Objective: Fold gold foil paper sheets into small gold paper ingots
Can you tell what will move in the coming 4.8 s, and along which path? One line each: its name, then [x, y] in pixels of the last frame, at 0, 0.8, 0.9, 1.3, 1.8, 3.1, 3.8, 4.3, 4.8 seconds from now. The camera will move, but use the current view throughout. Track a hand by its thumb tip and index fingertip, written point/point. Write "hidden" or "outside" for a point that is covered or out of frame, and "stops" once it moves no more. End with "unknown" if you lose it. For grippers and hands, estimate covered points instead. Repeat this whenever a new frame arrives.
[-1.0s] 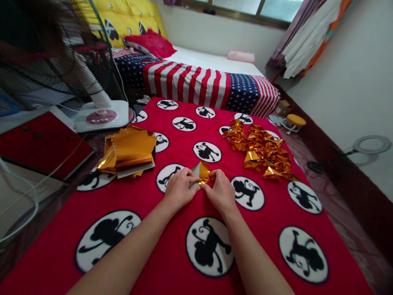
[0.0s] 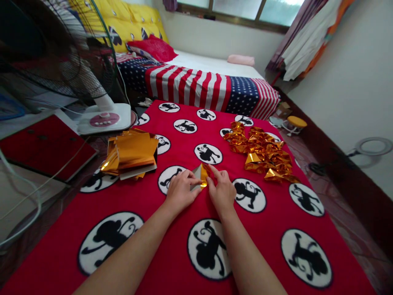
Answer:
gold foil paper piece: [201, 175] [197, 182] [197, 183] [198, 183] [199, 182] stops
left hand: [200, 188]/[202, 182] [188, 175]/[196, 169] [189, 176]/[197, 174] [193, 179]/[200, 176] [195, 183]/[201, 179] [196, 191]/[200, 191] [197, 189]/[199, 189] [198, 187]/[198, 190] [198, 186]/[197, 189]
right hand: [210, 177]/[211, 165] [207, 178]/[199, 171] [207, 177]/[199, 171] [206, 178]/[199, 173] [208, 183]/[207, 181] [204, 197]/[203, 193] [203, 196]/[204, 193] stops

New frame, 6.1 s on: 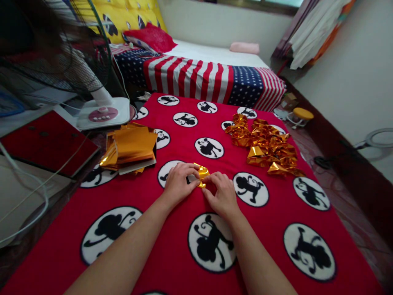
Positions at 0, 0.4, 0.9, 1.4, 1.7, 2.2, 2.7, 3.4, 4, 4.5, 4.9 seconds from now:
left hand: [198, 181]/[199, 180] [199, 181]/[203, 180] [199, 181]/[203, 179] [198, 181]/[204, 179] [198, 181]/[204, 179] [196, 179]/[204, 179] [200, 180]/[203, 179] [197, 178]/[203, 180] [183, 170]/[195, 167] [191, 174]/[197, 174] [191, 175]/[198, 174]
right hand: [204, 188]/[204, 183] [204, 188]/[204, 182] [202, 182]/[205, 183] [205, 185]/[204, 182] [204, 185]/[204, 182] [205, 185]/[204, 182] [210, 187]/[204, 182] [200, 187]/[204, 182] [208, 181]/[206, 180] [213, 179]/[209, 176] [209, 179]/[205, 176]

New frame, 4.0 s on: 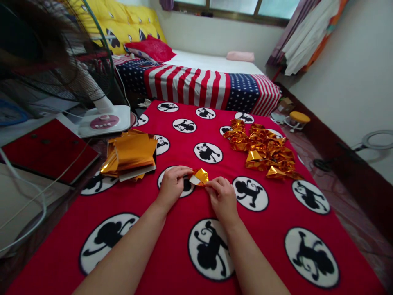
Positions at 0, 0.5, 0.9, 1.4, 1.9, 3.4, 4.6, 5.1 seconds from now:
left hand: [182, 176]/[194, 172] [190, 179]/[197, 179] [190, 180]/[197, 179] [193, 181]/[198, 180] [194, 183]/[199, 180] [195, 174]/[196, 177] [196, 172]/[191, 174] [196, 172]/[191, 172]
right hand: [207, 186]/[205, 185] [212, 184]/[208, 181] [208, 184]/[204, 182] [204, 187]/[203, 181] [206, 187]/[203, 180] [209, 176]/[208, 180] [210, 175]/[212, 178] [209, 175]/[210, 176]

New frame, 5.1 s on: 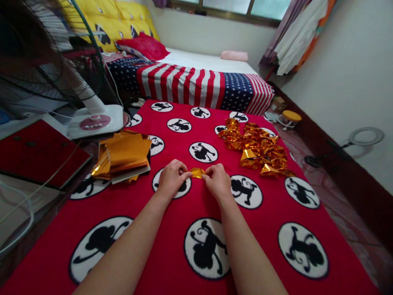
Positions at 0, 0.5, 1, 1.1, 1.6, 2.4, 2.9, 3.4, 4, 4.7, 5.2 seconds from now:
gold foil paper piece: [196, 173] [195, 173] [194, 174] [194, 174] [193, 175] [194, 186] [193, 187] [193, 189] [193, 189] [190, 177] [188, 175]
left hand: [191, 172]/[187, 173] [190, 171]/[192, 170] [189, 171]/[191, 171] [189, 171]/[191, 171] [193, 174]/[194, 173] [193, 183]/[194, 183] [194, 183]/[194, 183] [193, 184]/[194, 184] [193, 184]/[193, 184] [190, 171]/[188, 173] [189, 171]/[188, 172]
right hand: [205, 175]/[206, 176] [203, 174]/[203, 174] [201, 172]/[200, 175] [201, 172]/[200, 175] [198, 173]/[195, 177] [196, 182]/[198, 189] [196, 183]/[197, 192] [194, 183]/[196, 191] [194, 184]/[195, 190] [190, 178]/[194, 187] [191, 176]/[192, 186]

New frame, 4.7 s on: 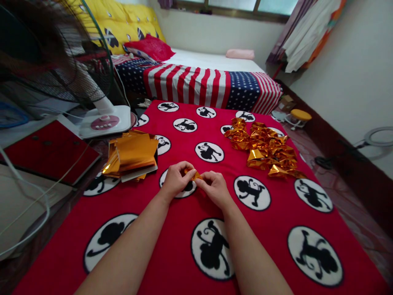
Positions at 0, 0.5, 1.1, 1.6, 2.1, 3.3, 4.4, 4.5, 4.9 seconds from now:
gold foil paper piece: [196, 176] [194, 174] [199, 172] [198, 171] [196, 176] [205, 170] [207, 168] [204, 166] [198, 166]
left hand: [196, 171]/[194, 172] [195, 170]/[194, 171] [197, 170]/[195, 172] [194, 167]/[196, 167] [195, 170]/[196, 174] [189, 164]/[191, 162] [202, 170]/[197, 182] [197, 168]/[193, 180] [192, 164]/[187, 176]
right hand: [196, 178]/[200, 187] [197, 176]/[198, 185] [204, 173]/[204, 182] [206, 173]/[206, 182] [201, 176]/[204, 186] [214, 169]/[217, 180] [217, 168]/[216, 182] [220, 167]/[218, 180] [213, 166]/[209, 177]

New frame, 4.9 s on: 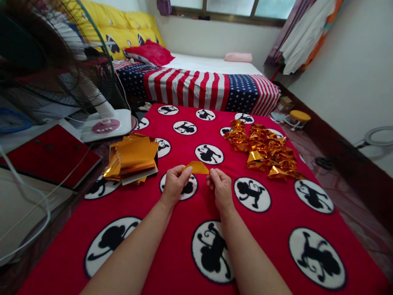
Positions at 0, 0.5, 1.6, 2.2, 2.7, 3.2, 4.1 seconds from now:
gold foil paper piece: [198, 168] [188, 169] [201, 168] [201, 170] [202, 170] [202, 170] [198, 176]
left hand: [191, 167]/[187, 179] [199, 171]/[194, 181] [196, 171]/[196, 161] [199, 171]/[197, 172] [199, 171]/[193, 180] [200, 171]/[197, 182] [196, 169]/[196, 167]
right hand: [212, 168]/[208, 179] [206, 171]/[206, 185] [216, 169]/[217, 182] [202, 174]/[202, 175] [200, 174]/[203, 188] [201, 173]/[204, 185] [200, 175]/[199, 179]

